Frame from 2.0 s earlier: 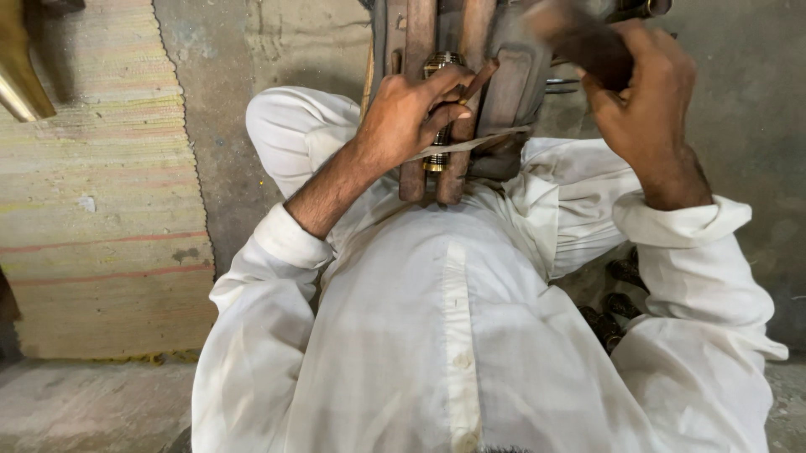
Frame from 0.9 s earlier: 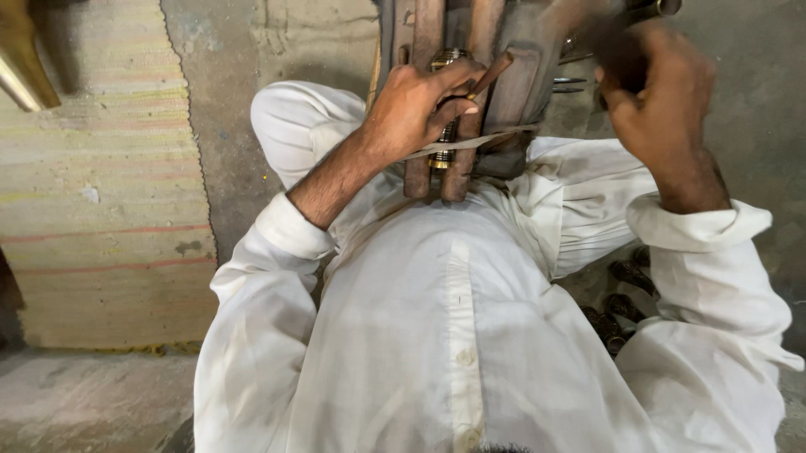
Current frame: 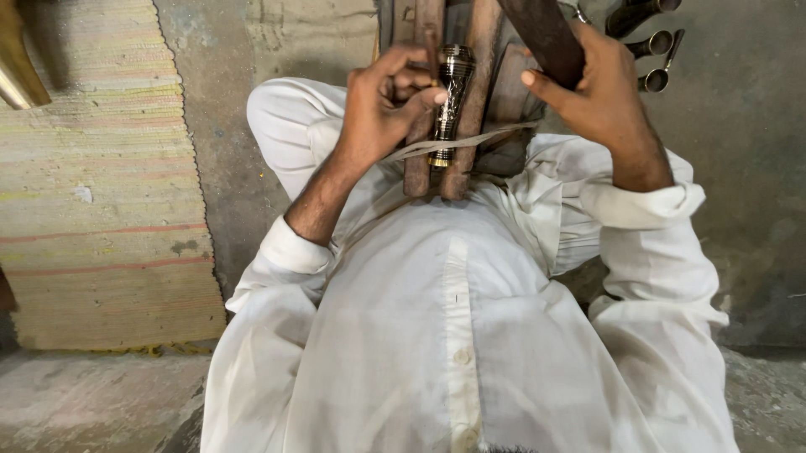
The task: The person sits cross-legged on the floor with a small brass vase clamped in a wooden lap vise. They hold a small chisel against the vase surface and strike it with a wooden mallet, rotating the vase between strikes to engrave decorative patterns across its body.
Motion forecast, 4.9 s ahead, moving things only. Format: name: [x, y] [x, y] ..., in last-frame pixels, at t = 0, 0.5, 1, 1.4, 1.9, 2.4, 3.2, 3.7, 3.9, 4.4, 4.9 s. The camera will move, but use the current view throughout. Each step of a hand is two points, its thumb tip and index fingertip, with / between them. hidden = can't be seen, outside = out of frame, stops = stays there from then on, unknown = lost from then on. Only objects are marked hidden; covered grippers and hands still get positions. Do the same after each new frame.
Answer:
small wood-handled chisel: [433, 70] [475, 86] [471, 84] [389, 49] [377, 77] [432, 78] [439, 90] [424, 108] [423, 114] [424, 117] [425, 127]
dark wooden mallet stick: [554, 44] [603, 49] [628, 62] [534, 38] [491, 37] [549, 71] [592, 48] [569, 57] [548, 61] [527, 66] [526, 81]
small engraved black and brass vase: [450, 104] [450, 104] [450, 104] [450, 104] [449, 105] [435, 138] stops
left hand: [441, 91]/[434, 58] [470, 108]/[475, 72] [467, 109]/[472, 70] [407, 75]/[395, 47] [393, 95]/[379, 64] [444, 99]/[433, 65] [440, 111]/[430, 79] [435, 115]/[418, 99] [437, 118]/[417, 104] [439, 125]/[419, 117] [441, 133]/[422, 118]
right hand: [525, 77]/[545, 47] [573, 73]/[585, 30] [616, 79]/[614, 35] [501, 73]/[526, 44] [455, 76]/[456, 46] [523, 79]/[517, 49] [581, 63]/[585, 37] [558, 69]/[563, 55] [566, 69]/[568, 62] [581, 68]/[582, 66] [568, 75]/[576, 75]

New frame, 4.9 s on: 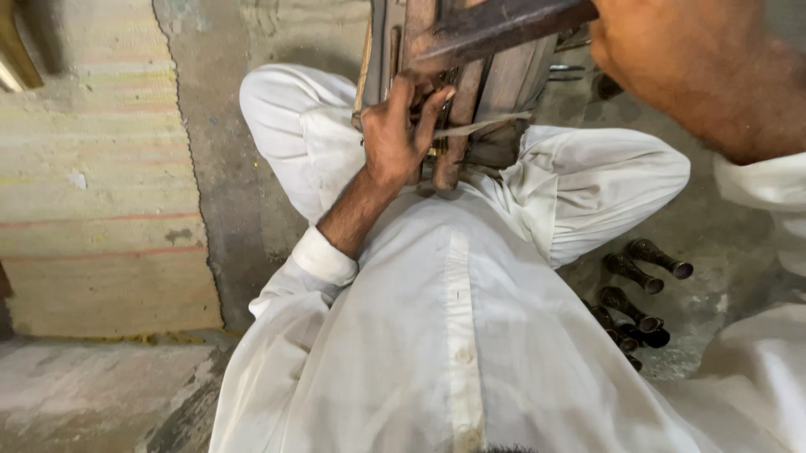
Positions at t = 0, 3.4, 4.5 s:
small wood-handled chisel: [426, 83] [451, 173] [468, 179]
dark wooden mallet stick: [554, 15] hidden [538, 145]
left hand: [445, 91]/[423, 72] [458, 181]/[446, 162] [470, 190]/[466, 171]

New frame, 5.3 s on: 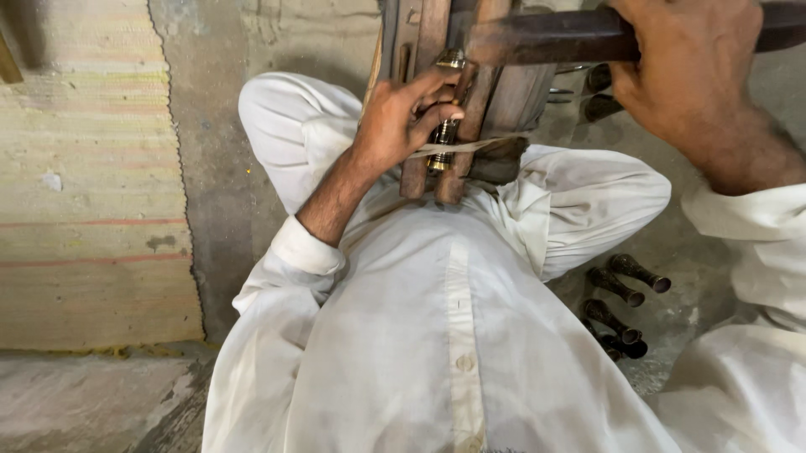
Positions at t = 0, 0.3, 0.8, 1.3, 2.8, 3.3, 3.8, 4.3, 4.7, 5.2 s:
small wood-handled chisel: [462, 88] [466, 65] [468, 52] [459, 57] outside outside outside outside outside outside
dark wooden mallet stick: [636, 34] outside outside outside [611, 2] outside outside outside outside [651, 65]
left hand: [458, 111]/[459, 70] [460, 92]/[462, 44] [460, 78]/[463, 30] [452, 77]/[460, 33] outside [529, 9]/outside [531, 10]/outside [534, 8]/outside [537, 4]/outside outside
right hand: [626, 55]/[624, 28] [660, 20]/outside outside outside [566, 40]/[573, 6] outside [697, 21]/outside [689, 39]/[722, 2] [720, 24]/outside [629, 102]/[654, 71]

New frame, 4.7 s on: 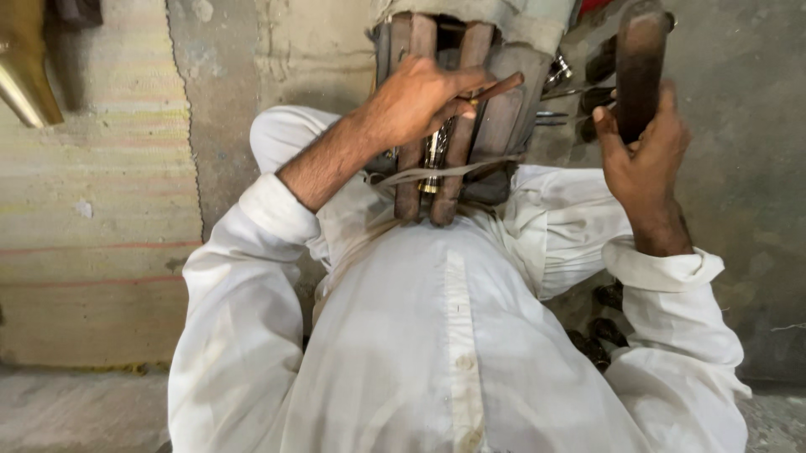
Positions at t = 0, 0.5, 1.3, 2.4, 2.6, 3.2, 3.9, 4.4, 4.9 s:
small wood-handled chisel: [489, 93] [459, 63] [473, 102] [473, 100] [470, 95] [485, 95] [489, 97] stops
dark wooden mallet stick: [637, 86] [572, 137] [585, 115] [599, 113] [606, 116] [575, 118] [586, 122] [621, 105] [598, 121]
left hand: [476, 111]/[488, 77] [457, 92]/[459, 49] [464, 120]/[474, 87] [460, 112]/[477, 84] [461, 111]/[476, 78] [477, 115]/[490, 77] [473, 115]/[488, 84] stops
right hand: [600, 120]/[618, 99] [560, 162]/[576, 140] [589, 133]/[595, 108] [601, 131]/[613, 108] [604, 126]/[614, 102] [551, 143]/[572, 126] [573, 131]/[591, 112] [580, 121]/[609, 103] [582, 136]/[602, 116]

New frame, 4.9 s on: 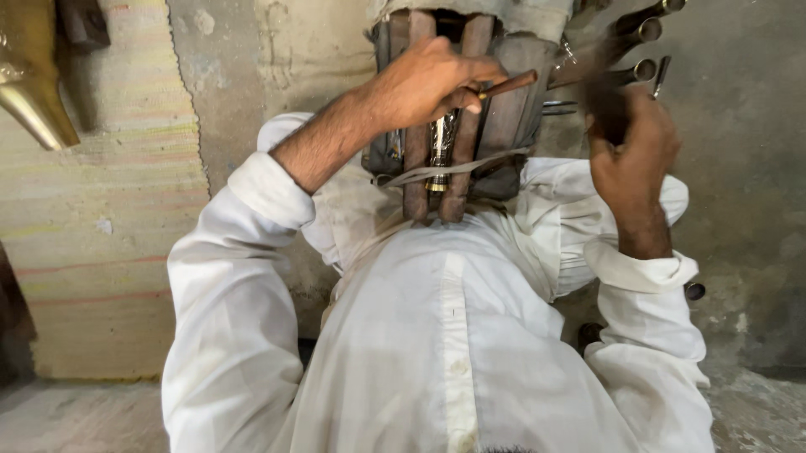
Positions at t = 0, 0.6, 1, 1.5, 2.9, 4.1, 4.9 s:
small wood-handled chisel: [497, 89] [495, 65] [502, 79] [500, 79] [500, 70] [397, 121] [401, 124]
dark wooden mallet stick: [609, 107] [580, 104] [640, 77] [610, 84] [671, 67] [477, 74] [476, 94]
left hand: [482, 110]/[500, 75] [487, 94]/[497, 52] [490, 101]/[500, 61] [486, 99]/[495, 64] [489, 92]/[499, 56] [420, 128]/[407, 104] [403, 129]/[403, 112]
right hand: [593, 124]/[613, 102] [565, 134]/[579, 109] [587, 98]/[604, 81] [590, 98]/[611, 76] [612, 84]/[642, 64] [441, 87]/[453, 65] [434, 95]/[446, 74]

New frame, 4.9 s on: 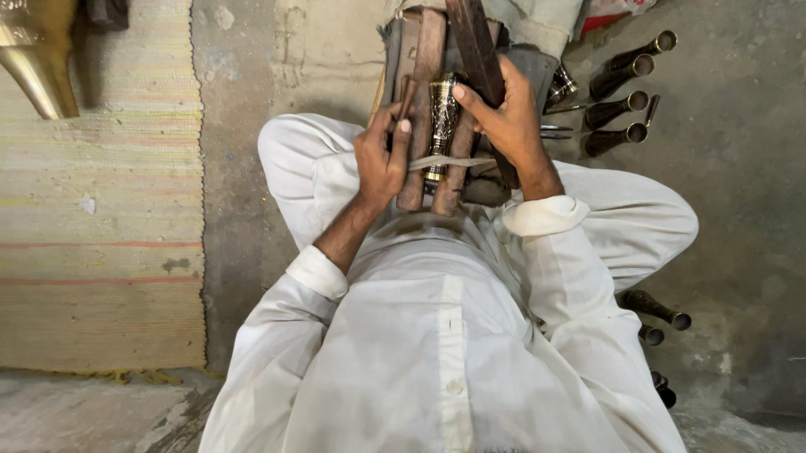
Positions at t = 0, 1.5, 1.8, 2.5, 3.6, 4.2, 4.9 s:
small wood-handled chisel: [404, 108] [412, 128] [414, 123] [418, 107] [417, 104] [384, 62] [422, 56]
dark wooden mallet stick: [485, 78] hidden [486, 134] [492, 87] [575, 102] [570, 86] [491, 40]
small engraved black and brass vase: [441, 127] hidden [442, 149] [448, 129] [453, 121] stops
left hand: [407, 112]/[407, 97] [415, 123]/[422, 112] [415, 119]/[421, 108] [418, 106]/[426, 96] [413, 113]/[418, 102] [393, 70]/[391, 62] [434, 80]/[434, 48]

